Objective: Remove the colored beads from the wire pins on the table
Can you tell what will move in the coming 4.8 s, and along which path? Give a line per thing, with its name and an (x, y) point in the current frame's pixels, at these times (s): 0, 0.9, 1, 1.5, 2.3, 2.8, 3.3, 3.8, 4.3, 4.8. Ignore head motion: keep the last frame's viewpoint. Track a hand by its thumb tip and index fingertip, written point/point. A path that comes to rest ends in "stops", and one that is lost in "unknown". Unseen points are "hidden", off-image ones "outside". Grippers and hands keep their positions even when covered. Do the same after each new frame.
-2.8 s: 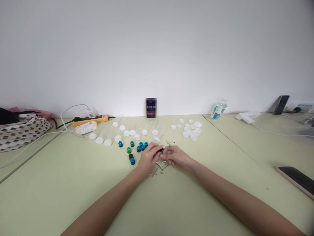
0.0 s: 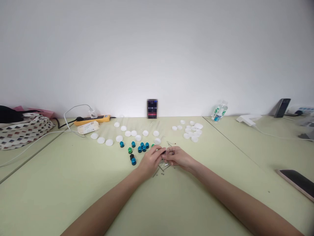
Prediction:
left hand: (161, 155)/(168, 150) (162, 155)/(167, 150) (162, 155)/(167, 150) (163, 157)/(168, 151) (162, 156)/(166, 151) (160, 156)/(167, 148) (155, 149)/(158, 145) (152, 149)/(156, 148) (161, 153)/(162, 153) (158, 151)/(159, 148)
right hand: (164, 157)/(167, 158) (165, 157)/(166, 155) (164, 156)/(166, 155) (165, 160)/(169, 158) (165, 157)/(167, 157) (167, 151)/(168, 152) (167, 150)/(168, 146) (168, 148)/(171, 145) (166, 150)/(169, 150) (164, 151)/(163, 156)

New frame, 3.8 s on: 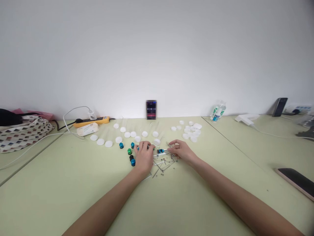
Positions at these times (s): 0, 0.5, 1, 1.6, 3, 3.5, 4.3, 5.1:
left hand: (151, 149)/(155, 149) (160, 154)/(161, 153) (157, 151)/(159, 149) (158, 152)/(159, 149) (160, 152)/(160, 150) (160, 152)/(162, 150) stops
right hand: (167, 149)/(170, 145) (165, 150)/(168, 150) (163, 152)/(162, 156) (163, 150)/(162, 155) (162, 153)/(164, 158) (163, 157)/(169, 158) stops

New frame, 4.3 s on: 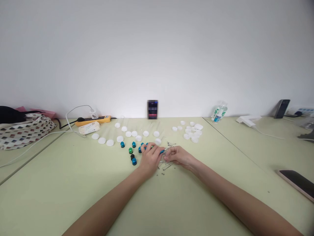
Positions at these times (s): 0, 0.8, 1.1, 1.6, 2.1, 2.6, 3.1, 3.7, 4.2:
blue bead: (162, 152) (162, 152) (163, 152) (152, 152) (141, 152) (129, 152) (126, 160) (134, 164) (149, 164)
blue bead with black base: (134, 161) (134, 161) (134, 161) (134, 161) (134, 161) (134, 161) (134, 161) (139, 163) (154, 167)
left hand: (161, 152)/(164, 150) (161, 152)/(164, 150) (161, 152)/(164, 151) (160, 153)/(166, 149) (159, 151)/(164, 148) (131, 155)/(133, 151) (129, 163)/(131, 159) (140, 162)/(140, 161) (154, 163)/(154, 164)
right hand: (164, 157)/(167, 158) (164, 158)/(168, 157) (164, 157)/(166, 158) (165, 156)/(169, 155) (167, 150)/(166, 151) (182, 144)/(184, 146) (184, 142)/(182, 141) (166, 168)/(162, 164) (155, 172)/(156, 166)

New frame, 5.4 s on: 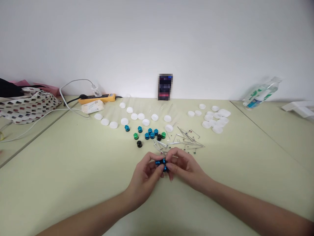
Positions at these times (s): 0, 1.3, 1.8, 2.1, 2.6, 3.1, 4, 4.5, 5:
right hand: (170, 164)/(168, 161) (168, 169)/(164, 156) (168, 164)/(165, 161) (168, 166)/(165, 160) (167, 166)/(166, 162) (167, 165)/(167, 164) (168, 166)/(165, 162) stops

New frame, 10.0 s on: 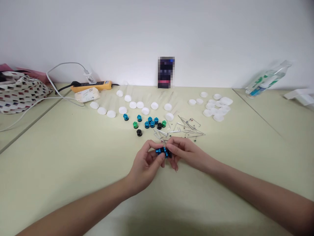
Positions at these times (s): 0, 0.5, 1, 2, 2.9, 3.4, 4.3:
right hand: (170, 147)/(168, 153) (170, 152)/(169, 147) (170, 154)/(169, 144) (171, 146)/(166, 148) (171, 152)/(167, 146) stops

